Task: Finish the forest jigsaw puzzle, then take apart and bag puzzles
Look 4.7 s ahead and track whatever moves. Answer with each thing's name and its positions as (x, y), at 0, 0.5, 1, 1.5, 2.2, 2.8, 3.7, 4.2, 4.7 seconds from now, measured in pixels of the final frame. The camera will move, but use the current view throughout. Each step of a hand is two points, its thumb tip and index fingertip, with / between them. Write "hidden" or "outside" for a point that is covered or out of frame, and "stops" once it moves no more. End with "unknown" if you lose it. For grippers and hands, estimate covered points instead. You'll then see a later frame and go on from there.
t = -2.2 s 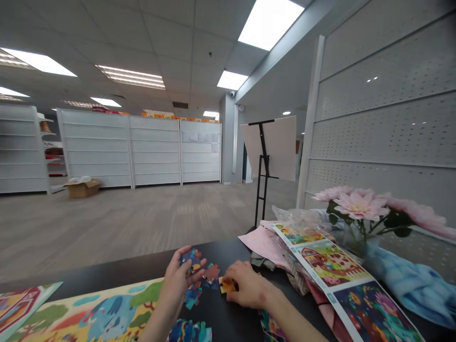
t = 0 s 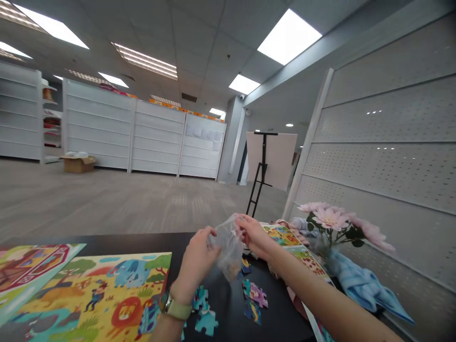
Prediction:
clear plastic bag: (228, 247) (184, 246) (203, 251) (198, 239) (180, 261) (195, 272) (171, 244) (181, 245) (179, 244)
stack of dark forest puzzle pieces: (254, 300) (249, 305) (263, 307) hidden hidden (206, 260) hidden hidden hidden
left hand: (216, 245)/(217, 238) (169, 227)/(177, 221) (187, 238)/(193, 224) (177, 239)/(182, 218) (169, 241)/(175, 219) (192, 257)/(209, 239) (162, 236)/(161, 217) (168, 237)/(168, 217) (165, 235)/(167, 215)
right hand: (233, 219)/(234, 218) (248, 340)/(242, 294) (257, 304)/(256, 285) (227, 240)/(225, 234) (207, 283)/(195, 277) (203, 251)/(200, 250) (219, 341)/(214, 309) (234, 318)/(225, 307) unknown

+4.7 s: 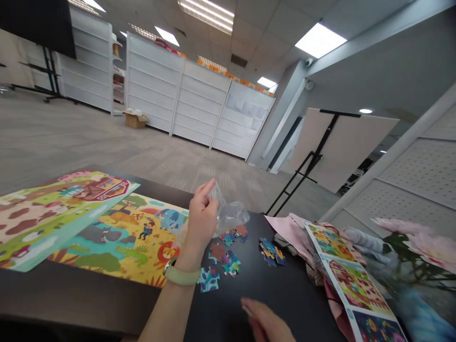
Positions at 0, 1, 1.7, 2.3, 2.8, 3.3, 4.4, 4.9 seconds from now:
clear plastic bag: (228, 214) (223, 211) (229, 220) (215, 210) (197, 200) (214, 208) (248, 273) (230, 242)
pile of teal forest puzzle pieces: (219, 262) (219, 262) (237, 317) (235, 301) (209, 299) (221, 316) (294, 311) hidden
left hand: (215, 201)/(217, 180) (209, 200)/(212, 177) (218, 205)/(222, 182) (201, 195)/(200, 171) (187, 189)/(182, 165) (201, 195)/(195, 170) (244, 247)/(268, 238) (225, 215)/(229, 197)

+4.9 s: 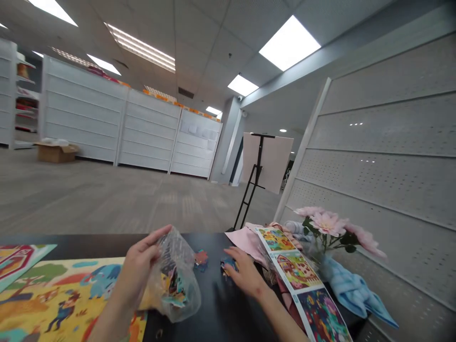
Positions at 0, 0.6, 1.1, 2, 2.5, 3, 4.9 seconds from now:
clear plastic bag: (175, 280) (163, 287) (173, 309) (154, 285) (161, 285) (175, 313) (286, 236)
stack of blue and orange puzzle pieces: (228, 267) (224, 285) (220, 308) hidden hidden hidden hidden
small bunch of red and blue puzzle pieces: (200, 259) (200, 259) (200, 259) (207, 323) outside (196, 307) hidden
left hand: (166, 251)/(173, 230) (155, 256)/(171, 234) (171, 283)/(197, 268) (146, 252)/(161, 231) (154, 254)/(170, 233) (179, 286)/(203, 272) (209, 254)/(200, 233)

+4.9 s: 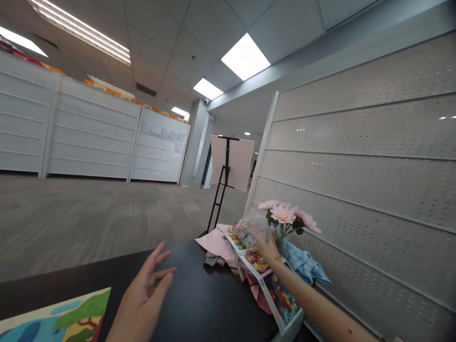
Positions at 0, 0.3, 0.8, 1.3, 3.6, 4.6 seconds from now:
clear plastic bag: hidden hidden (255, 224) (243, 215) (179, 263) (184, 262)
yellow safari animal jigsaw puzzle: (61, 321) (61, 321) (61, 321) (61, 321) (61, 321) outside
reference sheet with three puzzle pictures: (260, 264) (269, 262) (265, 273) stops
left hand: (170, 269)/(161, 246) (191, 290)/(190, 270) (229, 323)/(232, 302) (222, 318)/(226, 293) unknown
right hand: (257, 239)/(264, 231) (249, 275)/(242, 266) (256, 235)/(256, 248) (270, 211)/(266, 216) (200, 244)/(196, 239) outside

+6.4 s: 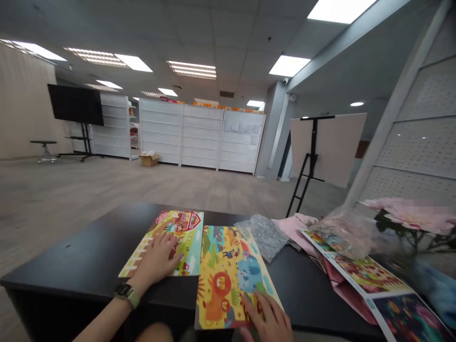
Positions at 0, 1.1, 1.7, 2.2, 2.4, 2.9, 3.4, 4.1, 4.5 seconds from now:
yellow safari animal jigsaw puzzle: (232, 271) (231, 251) (230, 238) (230, 243) (236, 249) (235, 254) stops
yellow corner section of safari puzzle: (212, 314) (222, 284) (221, 267) (212, 265) (208, 265) (206, 274) (206, 273) (215, 277) (187, 251)
left hand: (182, 254)/(181, 242) (226, 277)/(223, 288) (223, 263)/(225, 268) (211, 240)/(215, 245) (220, 261)/(223, 255) (240, 308)/(251, 305) (214, 287)/(219, 262) (215, 285)/(228, 275) (196, 255)/(203, 245)
right hand: (242, 330)/(241, 298) (255, 274)/(255, 280) (248, 256)/(255, 260) (257, 248)/(256, 254) (266, 235)/(259, 245) (263, 232)/(261, 244) stops

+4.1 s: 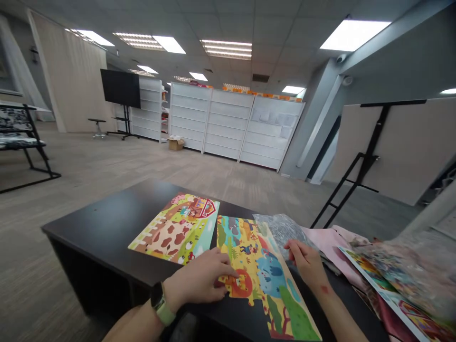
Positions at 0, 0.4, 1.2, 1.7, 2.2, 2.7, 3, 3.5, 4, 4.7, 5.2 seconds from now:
yellow safari animal jigsaw puzzle: (253, 261) (253, 261) (252, 261) (250, 259) (252, 260) (246, 251) (251, 245) (274, 256) stops
yellow corner section of safari puzzle: (224, 279) (197, 241) (185, 232) stops
bunch of yellow and orange safari puzzle pieces: hidden hidden (238, 270) (237, 266) (242, 256) (237, 257) (236, 240) (226, 240) (238, 246) (246, 242) (247, 246)
left hand: (224, 291)/(241, 284) (206, 250)/(215, 240) unknown
right hand: (289, 242)/(286, 252) (288, 241)/(285, 253) (269, 253)/(286, 272) (268, 255)/(280, 273) (266, 255)/(263, 255) (248, 274)/(248, 236) (249, 239)/(246, 239) (244, 293)/(237, 269) (245, 248)/(250, 248) (255, 237)/(255, 233) (254, 236)/(253, 224)

